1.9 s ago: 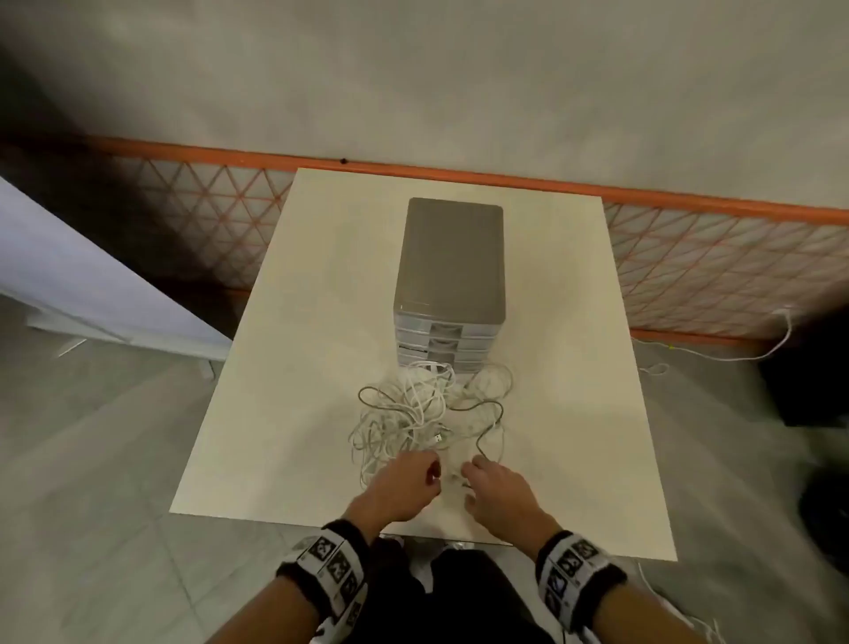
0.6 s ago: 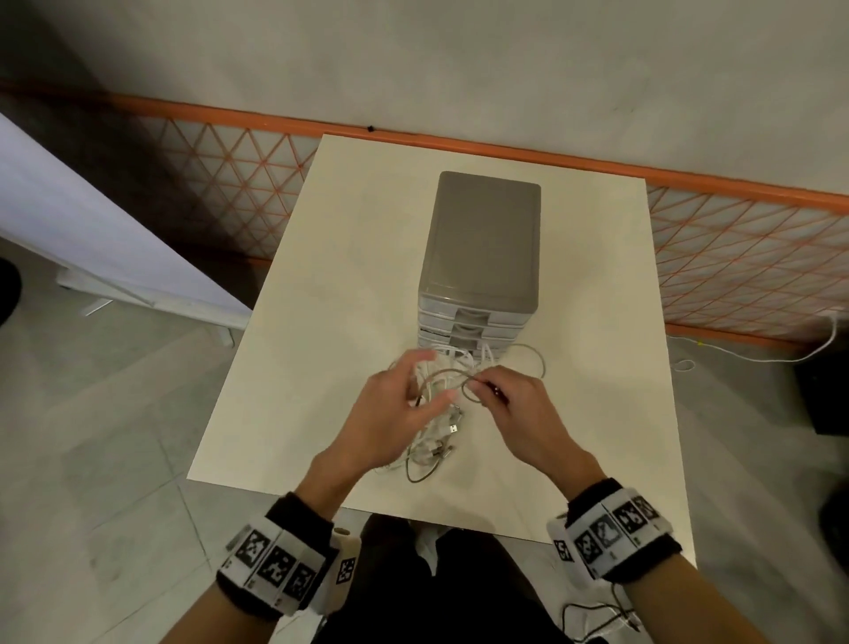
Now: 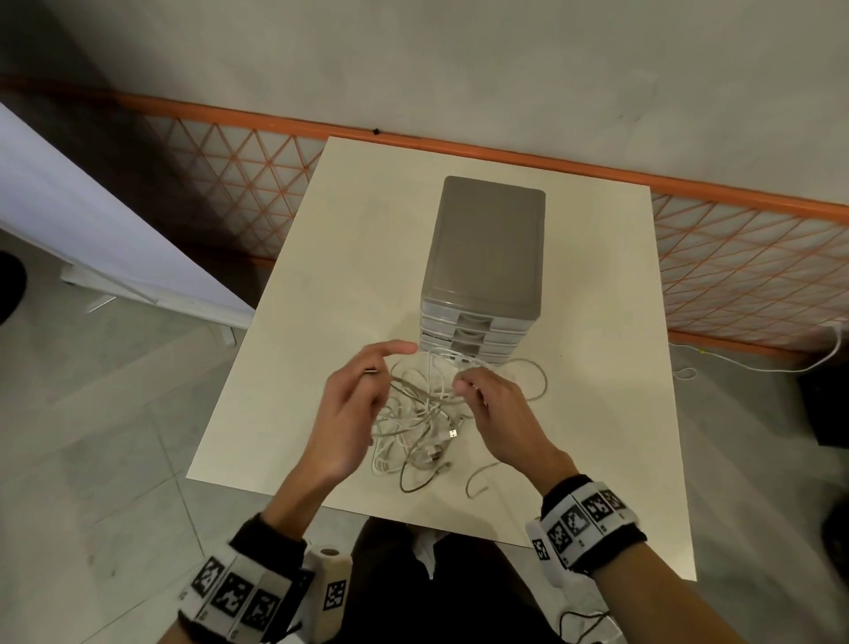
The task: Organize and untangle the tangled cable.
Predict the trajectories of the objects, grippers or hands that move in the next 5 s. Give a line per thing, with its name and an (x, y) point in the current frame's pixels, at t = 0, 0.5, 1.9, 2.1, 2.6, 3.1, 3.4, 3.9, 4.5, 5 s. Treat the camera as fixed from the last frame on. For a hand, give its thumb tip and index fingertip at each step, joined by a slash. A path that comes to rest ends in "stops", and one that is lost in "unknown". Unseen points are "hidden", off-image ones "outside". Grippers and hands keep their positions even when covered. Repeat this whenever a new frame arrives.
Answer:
tangled white and grey cables: (424, 414) (435, 413) (425, 412) (421, 411) (456, 407) (428, 412) (414, 408) (398, 426) (411, 407) (448, 401)
left hand: (385, 378)/(379, 402) (442, 348)/(444, 363) (415, 350)/(416, 370) (358, 358)/(361, 375) (464, 379)/(448, 385) (405, 372)/(401, 398) (349, 375)/(361, 384) (182, 522)/(167, 496) (358, 437)/(354, 458) (403, 392)/(400, 418)
right hand: (462, 383)/(458, 392) (439, 377)/(434, 373) (458, 386)/(455, 390) (466, 383)/(466, 391) (459, 391)/(445, 387) (450, 377)/(449, 377) (458, 356)/(454, 359) (260, 492)/(263, 504) (435, 441)/(425, 444) (426, 466)/(421, 456)

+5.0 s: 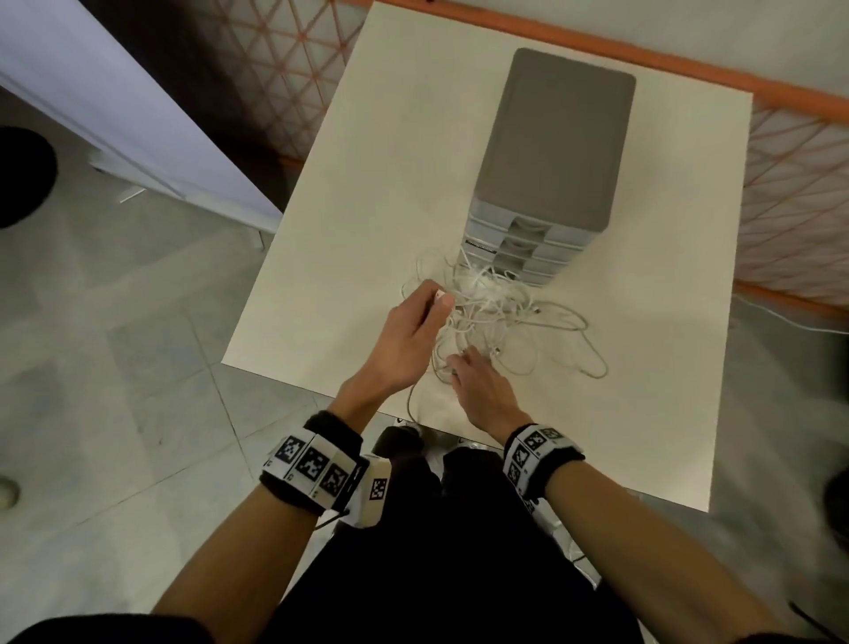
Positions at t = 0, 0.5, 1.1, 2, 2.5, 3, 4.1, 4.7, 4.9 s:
tangled white and grey cables: (488, 312) (478, 307) (473, 297) (465, 312) (447, 329) (441, 317) (456, 320) (461, 330) (461, 330)
left hand: (447, 294)/(440, 321) (422, 295)/(424, 319) (406, 306)/(396, 329) (401, 277)/(405, 288) (409, 287)/(416, 287) (396, 229)/(419, 254) (370, 247)/(375, 272) (465, 266)/(448, 285) (388, 202)/(373, 250)
right hand: (455, 377)/(450, 367) (432, 384)/(424, 369) (441, 334)/(436, 340) (485, 325)/(489, 333) (444, 282)/(439, 276) (428, 298)/(427, 298) (491, 294)/(487, 312) (469, 296)/(469, 303) (494, 307)/(500, 327)

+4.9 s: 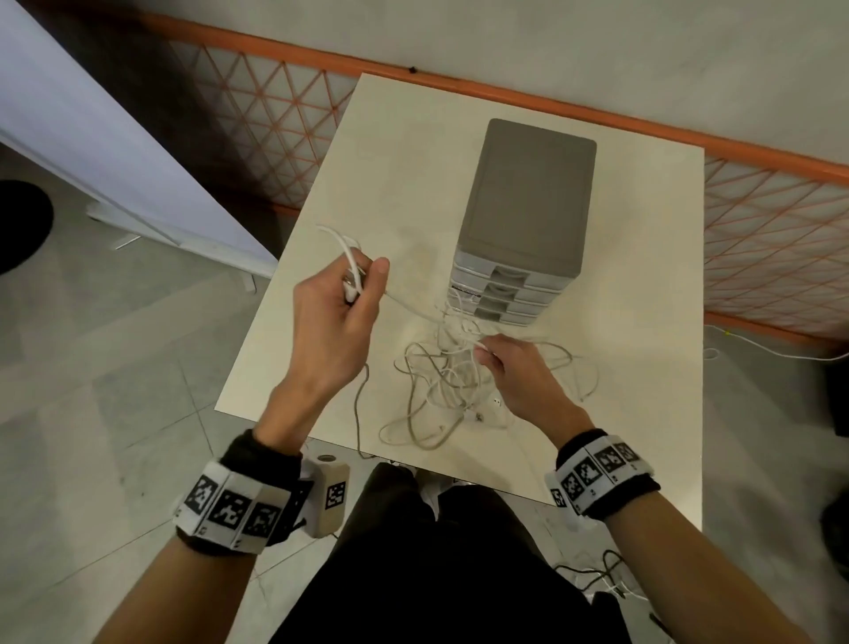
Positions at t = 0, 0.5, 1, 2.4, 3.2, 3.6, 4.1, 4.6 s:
tangled white and grey cables: (448, 374) (470, 386) (463, 358) (464, 358) (434, 387) (442, 381) (488, 361) (507, 367)
left hand: (377, 262)/(364, 304) (484, 331)/(467, 359) (396, 307)/(396, 342) (434, 297)/(445, 313) (191, 462)/(213, 479) (351, 397)/(355, 414) (451, 349)/(455, 369) (513, 304)/(523, 317)
right hand: (479, 350)/(486, 368) (490, 347)/(478, 332) (513, 310)/(504, 310) (496, 310)/(484, 304) (300, 497)/(317, 493) (430, 415)/(422, 414) (476, 415)/(476, 414) (501, 322)/(523, 317)

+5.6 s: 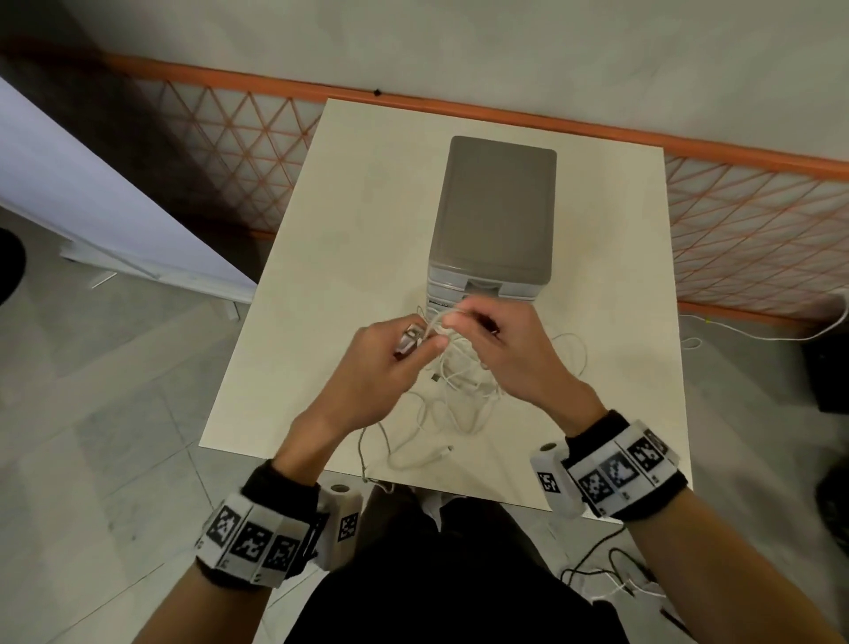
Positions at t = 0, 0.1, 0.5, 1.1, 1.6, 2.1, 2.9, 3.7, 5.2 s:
tangled white and grey cables: (458, 378) (456, 380) (441, 377) (453, 372) (436, 369) (450, 379) (463, 347) (449, 340) (419, 384)
left hand: (444, 338)/(427, 356) (429, 320)/(420, 354) (360, 323)/(365, 351) (457, 346)/(456, 343) (432, 344)/(402, 340) (444, 316)/(448, 326) (448, 325)/(467, 318) (429, 300)/(434, 315) (270, 387)/(266, 431)
right hand: (451, 313)/(448, 327) (450, 317)/(443, 333) (455, 350)/(450, 357) (447, 350)/(427, 364) (467, 350)/(462, 363) (449, 328)/(454, 344) (452, 341)/(442, 346) (452, 339)/(460, 353) (356, 395)/(341, 386)

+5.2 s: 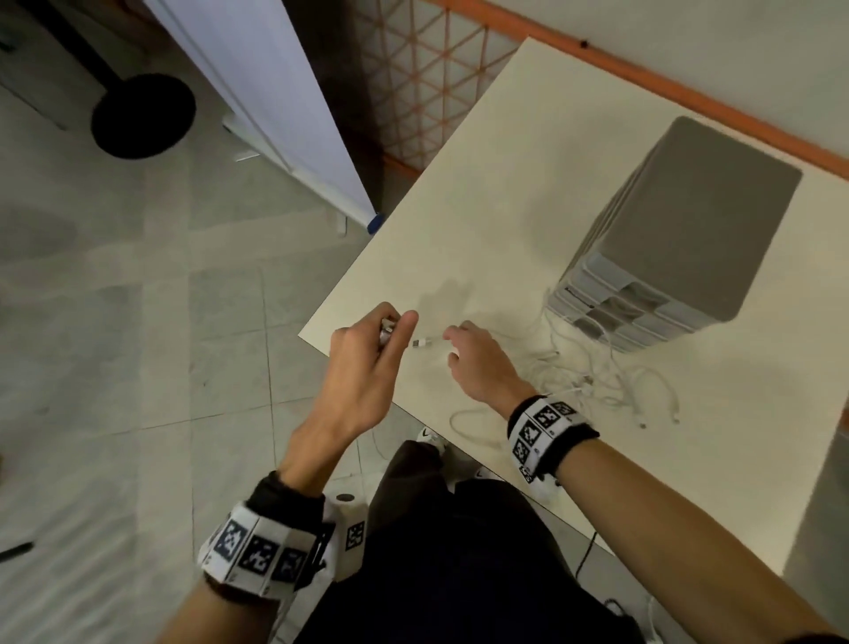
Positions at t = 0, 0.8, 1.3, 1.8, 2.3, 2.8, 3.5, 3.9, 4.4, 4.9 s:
tangled white and grey cables: (564, 372) (621, 374) (545, 358) (563, 395) (561, 385) (575, 399) (556, 381) (390, 307) (332, 348) (526, 389)
left hand: (413, 313)/(395, 353) (546, 267)/(540, 295) (478, 211)/(482, 260) (584, 337)/(574, 337) (506, 265)/(486, 286) (594, 339)/(576, 336) (478, 191)/(479, 218) (354, 268)/(351, 305) (325, 312)/(332, 331) (384, 343)/(366, 382)
right hand: (458, 350)/(445, 335) (538, 309)/(542, 307) (529, 345)/(523, 366) (575, 331)/(568, 347) (608, 357)/(601, 371) (592, 329)/(587, 343) (600, 371)/(589, 367) (447, 314)/(427, 315) (354, 352)/(335, 355) (460, 390)/(469, 387)

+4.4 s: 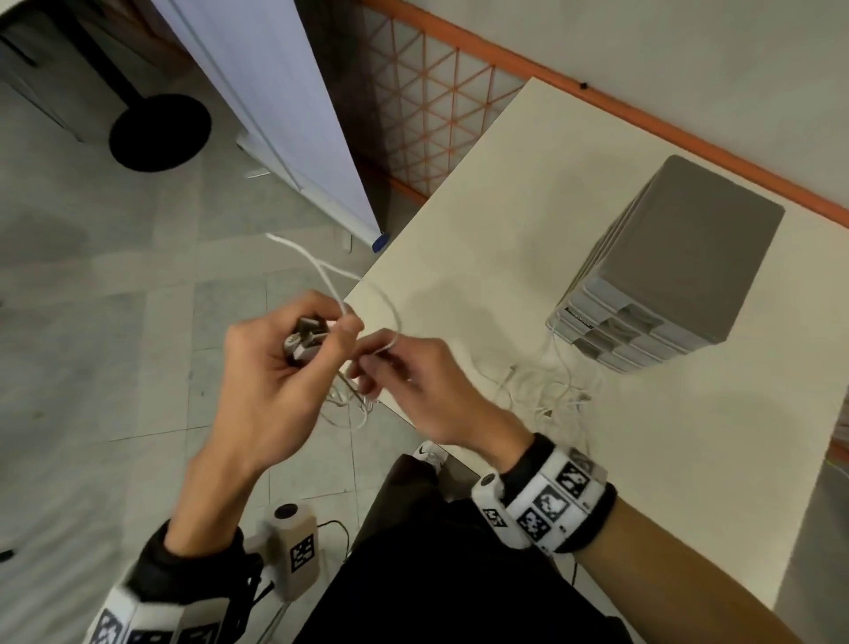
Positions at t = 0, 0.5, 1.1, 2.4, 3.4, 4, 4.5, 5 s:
tangled white and grey cables: (352, 352) (528, 401) (508, 411) (537, 384) (562, 399) (559, 399) (586, 399) (540, 364)
left hand: (351, 316)/(355, 335) (401, 348)/(382, 385) (524, 325)/(503, 338) (526, 218)/(526, 266) (578, 276)/(566, 291) (529, 280)/(521, 310) (627, 333)/(618, 333) (490, 187)/(498, 235)
right hand: (369, 359)/(351, 361) (462, 403)/(471, 402) (525, 383)/(530, 391) (554, 366)/(542, 375) (587, 359)/(575, 376) (619, 361)/(594, 374) (613, 336)/(597, 348) (597, 361)/(576, 376)

